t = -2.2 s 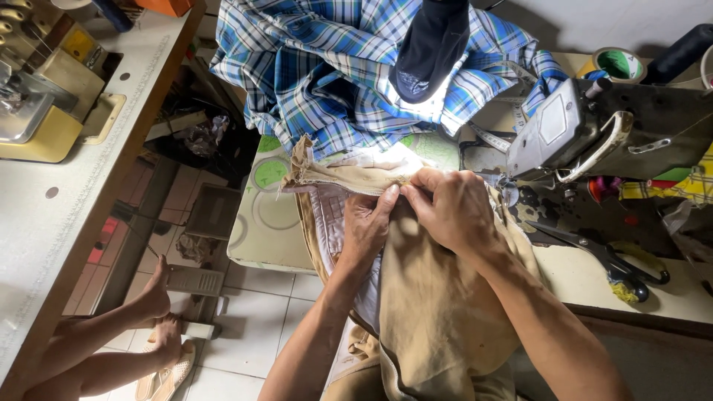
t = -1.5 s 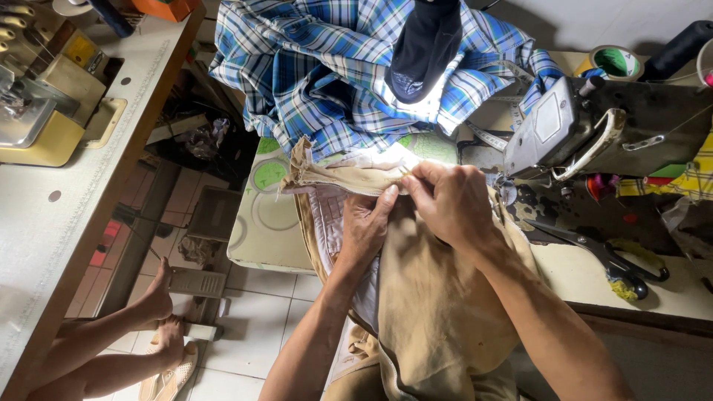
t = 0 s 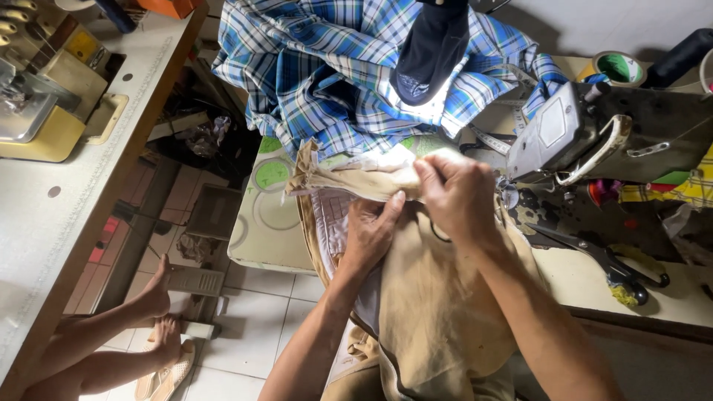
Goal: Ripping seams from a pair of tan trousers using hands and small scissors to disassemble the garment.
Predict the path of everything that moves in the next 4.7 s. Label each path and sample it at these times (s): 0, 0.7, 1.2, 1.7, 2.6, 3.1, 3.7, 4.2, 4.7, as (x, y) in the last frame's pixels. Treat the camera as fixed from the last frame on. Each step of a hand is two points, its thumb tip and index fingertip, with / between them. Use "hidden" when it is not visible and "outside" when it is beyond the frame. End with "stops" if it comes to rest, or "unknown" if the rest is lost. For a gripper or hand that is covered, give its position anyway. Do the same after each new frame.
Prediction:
small black-handled scissors: (439, 228) hidden hidden hidden hidden (458, 213) (457, 266) (478, 234) hidden
left hand: (397, 175)/(406, 188) (399, 178)/(411, 182) (406, 182)/(414, 182) (404, 176)/(412, 195) (400, 181)/(410, 182) (397, 184)/(404, 194) (385, 172)/(389, 173) (399, 156)/(398, 168) (398, 155)/(400, 166)
right hand: (415, 164)/(414, 173) (409, 192)/(410, 194) (407, 182)/(408, 188) (412, 193)/(414, 199) (406, 184)/(407, 190) (440, 141)/(434, 168) (416, 224)/(417, 235) (444, 175)/(441, 182) (426, 176)/(429, 184)

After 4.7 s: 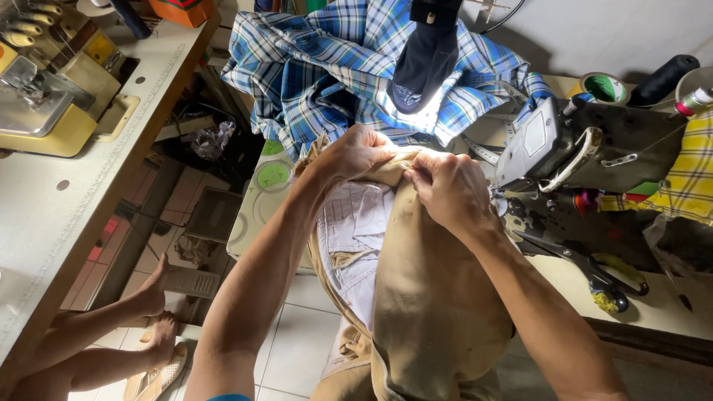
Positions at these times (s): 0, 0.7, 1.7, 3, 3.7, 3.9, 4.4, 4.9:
left hand: (390, 155)/(391, 165) (386, 158)/(386, 167) (394, 162)/(393, 169) (392, 163)/(394, 168) (394, 164)/(395, 166) (394, 159)/(395, 161) (398, 154)/(400, 146) (393, 154)/(395, 147)
right hand: (413, 173)/(415, 180) (408, 169)/(409, 175) (414, 173)/(413, 178) (407, 170)/(406, 174) (404, 167)/(407, 169) (377, 191)/(378, 190) (401, 169)/(404, 171) (408, 173)/(408, 177)

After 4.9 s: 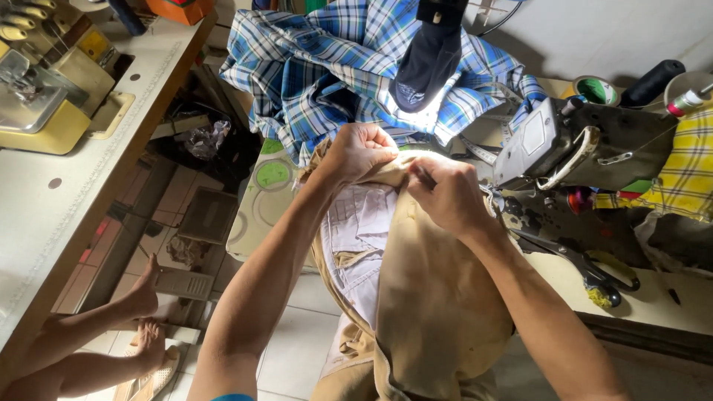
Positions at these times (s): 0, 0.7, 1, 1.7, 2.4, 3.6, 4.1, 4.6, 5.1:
tan trousers: (413, 273) (414, 273) (414, 275) (415, 287) (409, 287) stops
small black-handled scissors: hidden (466, 227) (450, 216) (415, 190) hidden hidden hidden hidden hidden
left hand: (394, 153)/(396, 146) (397, 171)/(404, 148) (375, 160)/(393, 204) (399, 195)/(385, 174) (393, 191)/(391, 179) (391, 186)/(391, 179) (388, 183)/(389, 186) (393, 192)/(397, 188) (389, 192)/(390, 183)
right hand: (410, 172)/(411, 176) (419, 169)/(417, 155) (429, 186)/(430, 195) (396, 190)/(406, 197) (408, 180)/(412, 183) (397, 196)/(402, 196) (402, 187)/(406, 190) (397, 185)/(403, 188) (406, 192)/(407, 186)

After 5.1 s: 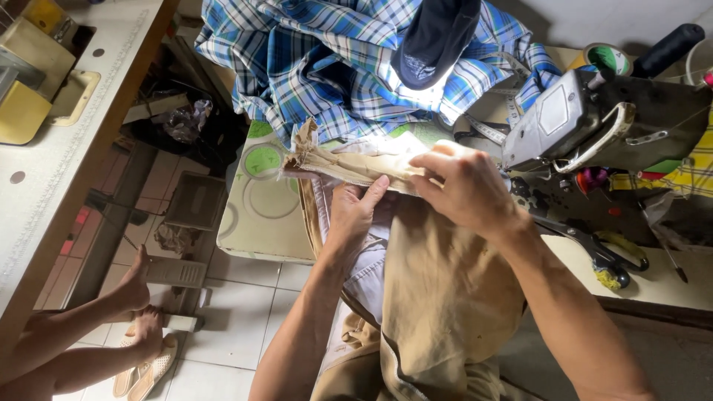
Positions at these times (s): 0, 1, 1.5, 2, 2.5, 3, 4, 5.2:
tan trousers: (420, 278) (424, 288) (425, 280) (430, 284) (427, 274) (426, 270) (426, 270) (414, 259)
small black-handled scissors: hidden (543, 238) (507, 241) (464, 244) (441, 211) (434, 211) (460, 204) (404, 183)
left hand: (396, 179)/(396, 169) (420, 168)/(410, 170) (416, 174)/(410, 168) (405, 156)/(401, 156) (410, 150)/(410, 149) (412, 148)/(412, 150) (411, 154)/(411, 154) (392, 169)/(400, 164)
right hand: (414, 178)/(415, 172) (467, 211)/(462, 208) (492, 211)/(493, 217) (445, 183)/(439, 196) (419, 157)/(415, 170) (412, 160)/(406, 167) (417, 148)/(418, 142) (337, 150)/(347, 145)

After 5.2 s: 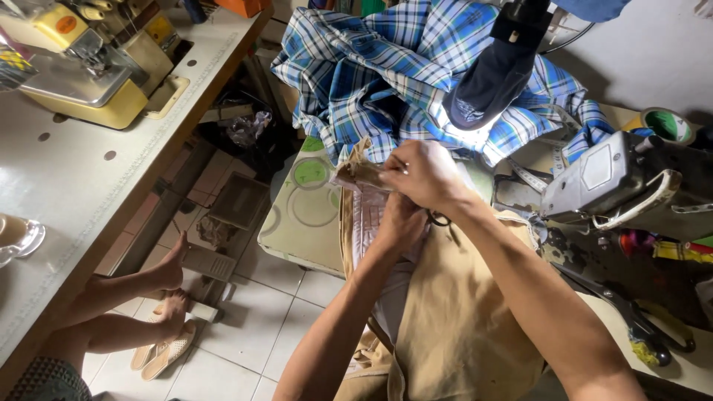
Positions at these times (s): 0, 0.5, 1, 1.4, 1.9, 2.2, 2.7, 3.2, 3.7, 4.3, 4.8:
tan trousers: (437, 290) (439, 298) (449, 314) (442, 317) (437, 308) (443, 315) (435, 308) (440, 315) (438, 316) (435, 329) (428, 319)
small black-handled scissors: (438, 215) (499, 215) (525, 280) (510, 279) (489, 277) (477, 276) (479, 264) hidden hidden (529, 280) (505, 269)
left hand: (428, 200)/(436, 197) (429, 187)/(433, 191) (444, 196)/(441, 213) (427, 180)/(427, 187) (421, 183)/(422, 184) (433, 185)/(438, 181) (432, 185)/(433, 180) (433, 175)/(436, 172) (444, 172)/(441, 175) (432, 227)/(431, 221) (432, 209)/(437, 209)
right hand: (380, 175)/(390, 172) (474, 225)/(484, 195) (494, 202)/(498, 212) (434, 222)/(437, 204) (418, 269)/(417, 268) (435, 204)/(432, 204) (442, 203)/(451, 202) (394, 288)/(406, 292) (469, 312)/(475, 311) (476, 217)/(470, 222) (452, 213)/(452, 205)

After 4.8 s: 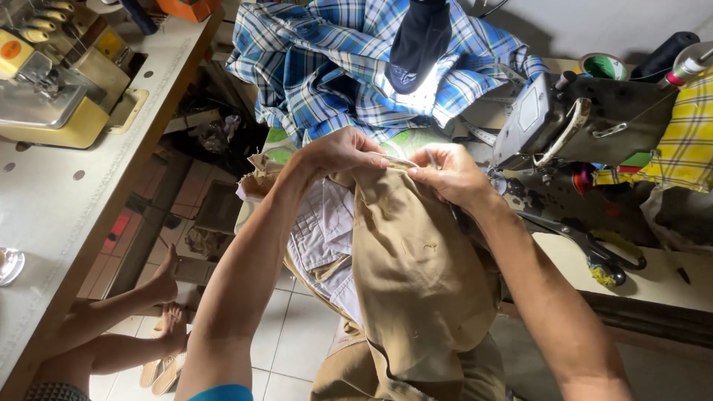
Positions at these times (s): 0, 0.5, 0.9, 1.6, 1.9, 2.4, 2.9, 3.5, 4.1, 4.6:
tan trousers: (396, 273) (394, 273) (394, 274) (398, 277) (397, 280) (393, 279) (388, 256) (398, 261) stops
small black-handled scissors: (460, 216) (469, 200) (470, 231) (460, 245) (455, 252) (447, 263) (419, 157) (426, 162) (442, 208) (415, 158)
left hand: (383, 170)/(389, 170) (387, 165)/(395, 164) (388, 175)/(393, 166) (402, 178)/(404, 179) (404, 187)/(410, 185) (398, 178)/(407, 183) (364, 141)/(369, 146) (406, 140)/(406, 149) (419, 150)/(409, 151) (418, 153)/(409, 154)
right hand: (405, 172)/(405, 165) (398, 168)/(401, 171) (419, 173)/(425, 166) (428, 199)/(418, 187) (444, 191)/(448, 191) (409, 187)/(403, 198) (403, 166)/(418, 146) (420, 160)/(426, 156) (423, 158)/(429, 176) (425, 160)/(426, 177)

